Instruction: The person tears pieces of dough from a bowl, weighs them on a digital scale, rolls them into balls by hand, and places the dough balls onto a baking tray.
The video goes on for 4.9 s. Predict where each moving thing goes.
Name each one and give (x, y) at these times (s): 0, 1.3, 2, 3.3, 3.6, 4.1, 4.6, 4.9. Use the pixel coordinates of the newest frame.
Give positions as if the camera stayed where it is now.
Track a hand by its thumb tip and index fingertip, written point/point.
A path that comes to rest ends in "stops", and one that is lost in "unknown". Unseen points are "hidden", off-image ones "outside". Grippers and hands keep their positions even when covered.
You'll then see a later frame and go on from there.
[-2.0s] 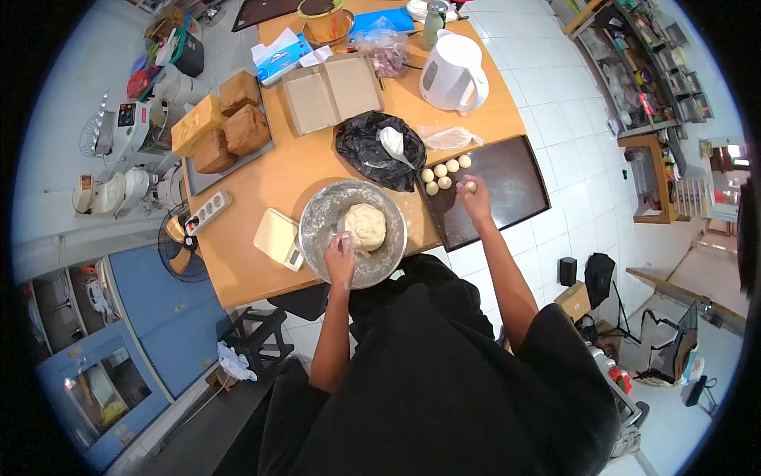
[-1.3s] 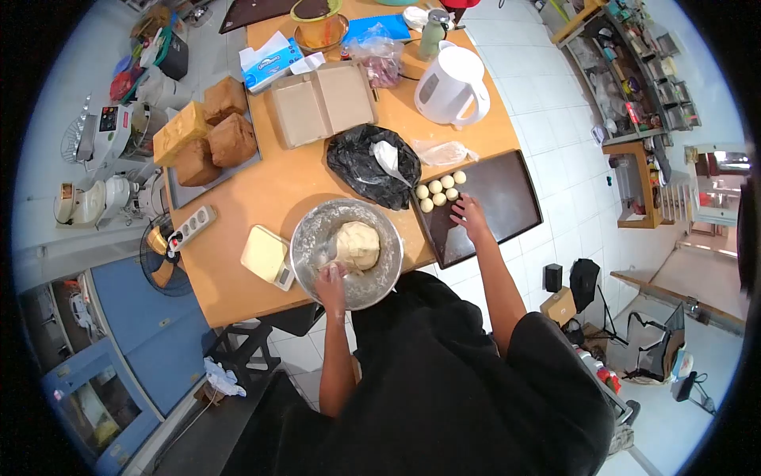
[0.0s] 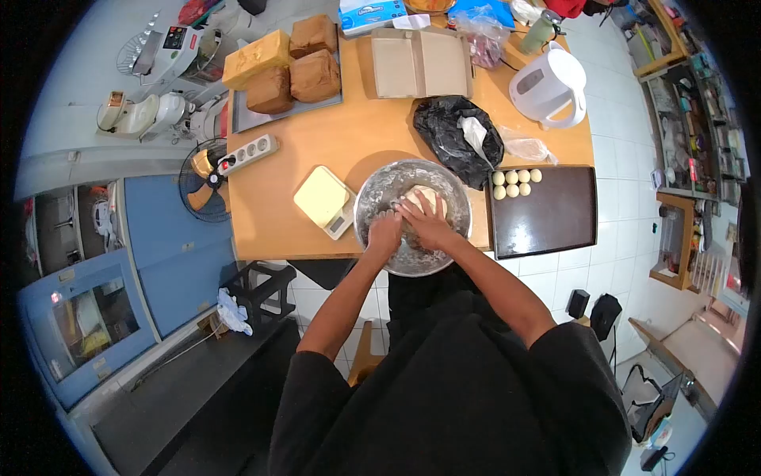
small piece of dough: hidden (389, 210) hidden (307, 199) (325, 201) (318, 198) (311, 196) (303, 198)
left hand: (396, 228)/(396, 219) (391, 218)/(390, 194) (399, 225)/(393, 210) (309, 199)/(305, 188) (331, 204)/(328, 197) (368, 227)/(371, 217) (311, 197)/(309, 193) (304, 199)/(298, 193)

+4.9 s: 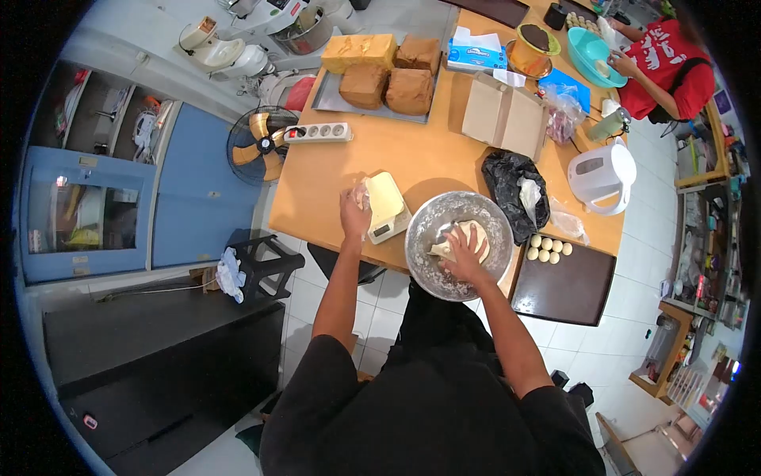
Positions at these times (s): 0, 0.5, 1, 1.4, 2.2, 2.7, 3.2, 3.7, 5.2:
small piece of dough: (361, 194) (356, 171) (359, 170) (372, 199) stops
left hand: (366, 195)/(362, 188) (353, 177)/(349, 168) (362, 174)/(361, 164) (373, 201)/(372, 190) (431, 249)/(432, 241) (434, 255)/(434, 249) (435, 270)/(435, 258) (438, 273)/(432, 263) (427, 260)/(423, 252)
right hand: (442, 266)/(446, 235) (446, 264)/(447, 238) (450, 262)/(444, 240) (438, 253)/(440, 235) (444, 256)/(444, 242) (443, 253)/(443, 240) (446, 251)/(442, 243) (468, 249)/(466, 233) (434, 260)/(435, 257)

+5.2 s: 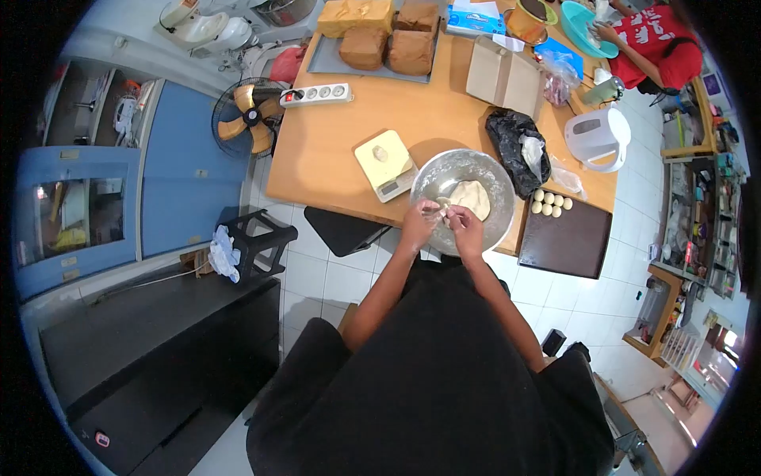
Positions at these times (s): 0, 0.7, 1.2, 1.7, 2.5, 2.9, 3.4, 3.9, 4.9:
left hand: (442, 213)/(437, 205) (444, 195)/(442, 191) (445, 210)/(447, 208) (377, 150)/(376, 146) (373, 148)/(372, 147) (439, 203)/(434, 201) (451, 221)/(446, 217) (453, 223)/(446, 214) (379, 158)/(375, 139)
right hand: (450, 212)/(449, 209) (455, 217)/(458, 209) (464, 223)/(471, 203) (467, 221)/(468, 211) (472, 219)/(472, 213) (478, 214)/(480, 206) (475, 213)/(477, 206) (473, 216)/(474, 209) (466, 221)/(469, 212)

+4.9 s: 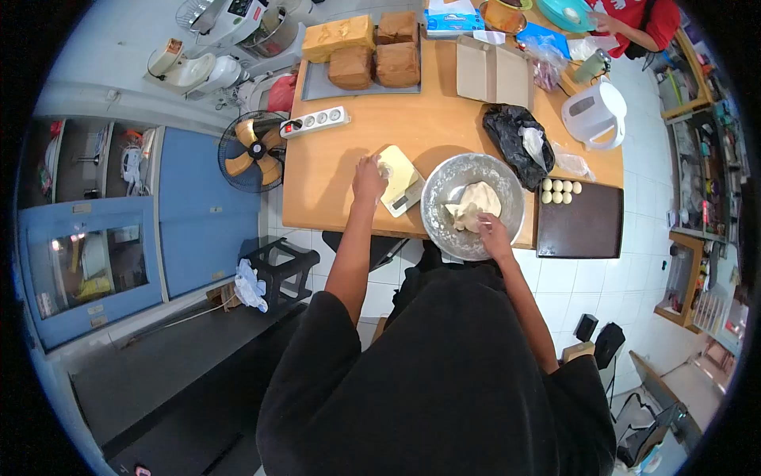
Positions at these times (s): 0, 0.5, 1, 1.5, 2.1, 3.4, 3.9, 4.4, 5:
small piece of dough: (384, 170) (378, 167) (407, 196) (407, 215) (423, 217) (492, 209) (505, 213) (483, 199) (515, 226)
left hand: (384, 175)/(377, 157) (387, 163)/(382, 166) (413, 193)/(410, 198) (411, 211)/(410, 212) (429, 211)/(433, 217) (485, 178)/(492, 178) (510, 201)/(515, 198) (494, 194)/(487, 197) (527, 243)/(525, 223)
right hand: (478, 223)/(480, 214) (489, 233)/(488, 226) (481, 224)/(483, 218) (500, 218)/(504, 210) (507, 214)/(513, 206) (516, 198)/(504, 207) (526, 183)/(532, 165) (527, 182)/(511, 177) (544, 189)/(516, 180)

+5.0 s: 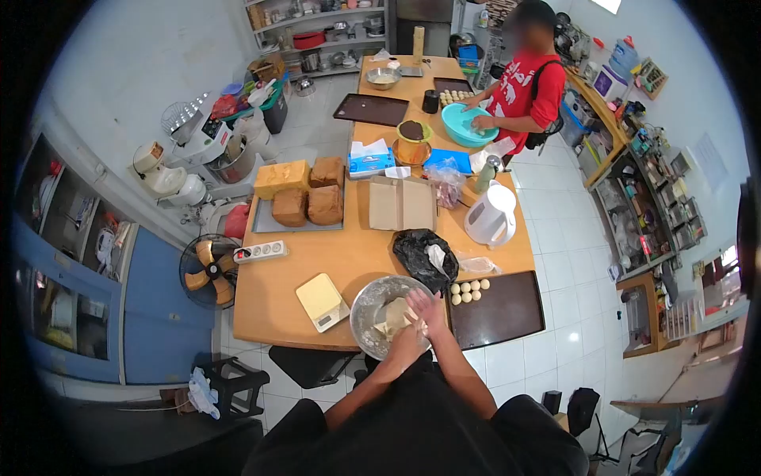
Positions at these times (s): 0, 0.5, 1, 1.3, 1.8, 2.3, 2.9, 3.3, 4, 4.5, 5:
small piece of dough: (420, 326) (394, 314) (388, 340) (374, 338) (372, 333) (370, 329) (373, 320) (376, 314) (391, 319) (393, 321) (386, 320)
left hand: (424, 334)/(421, 320) (390, 303)/(375, 291) (388, 336)/(387, 334) (365, 328)/(380, 328) (362, 327)/(379, 332) (369, 315)/(386, 314) (383, 322)/(394, 326) (372, 296)/(391, 300) (386, 301)/(396, 303) (386, 312)/(398, 311) (381, 303)/(398, 306)
right hand: (439, 291)/(417, 289) (402, 295)/(379, 299) (406, 308)/(381, 310) (373, 323)/(371, 327) (410, 306)/(391, 315) (368, 325)/(370, 315) (416, 290)/(406, 291) (378, 311)/(377, 305) (391, 305)/(382, 308) (395, 298)/(394, 296) (390, 302)/(383, 296)

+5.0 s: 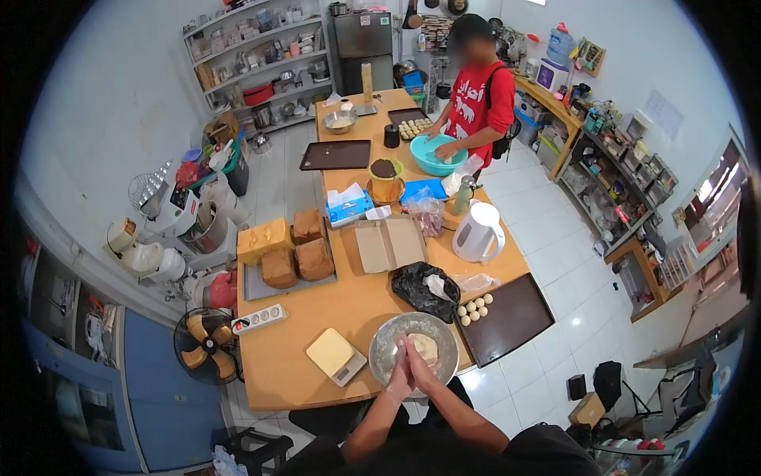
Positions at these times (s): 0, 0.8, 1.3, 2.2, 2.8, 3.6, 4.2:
small piece of dough: (408, 358) (422, 347) (434, 349) (411, 357) (414, 339) (411, 348) (407, 346)
left hand: (398, 343)/(414, 342) (423, 347)/(426, 355) (435, 340)/(422, 330) (402, 335)/(411, 337) (405, 334)/(416, 324) (405, 344)/(407, 334) (396, 329)/(418, 324)
right hand: (410, 340)/(399, 336) (421, 337)/(415, 340) (424, 336)/(419, 342) (410, 345)/(400, 346) (418, 315)/(411, 310) (412, 327)/(409, 325) (410, 343)/(406, 338)

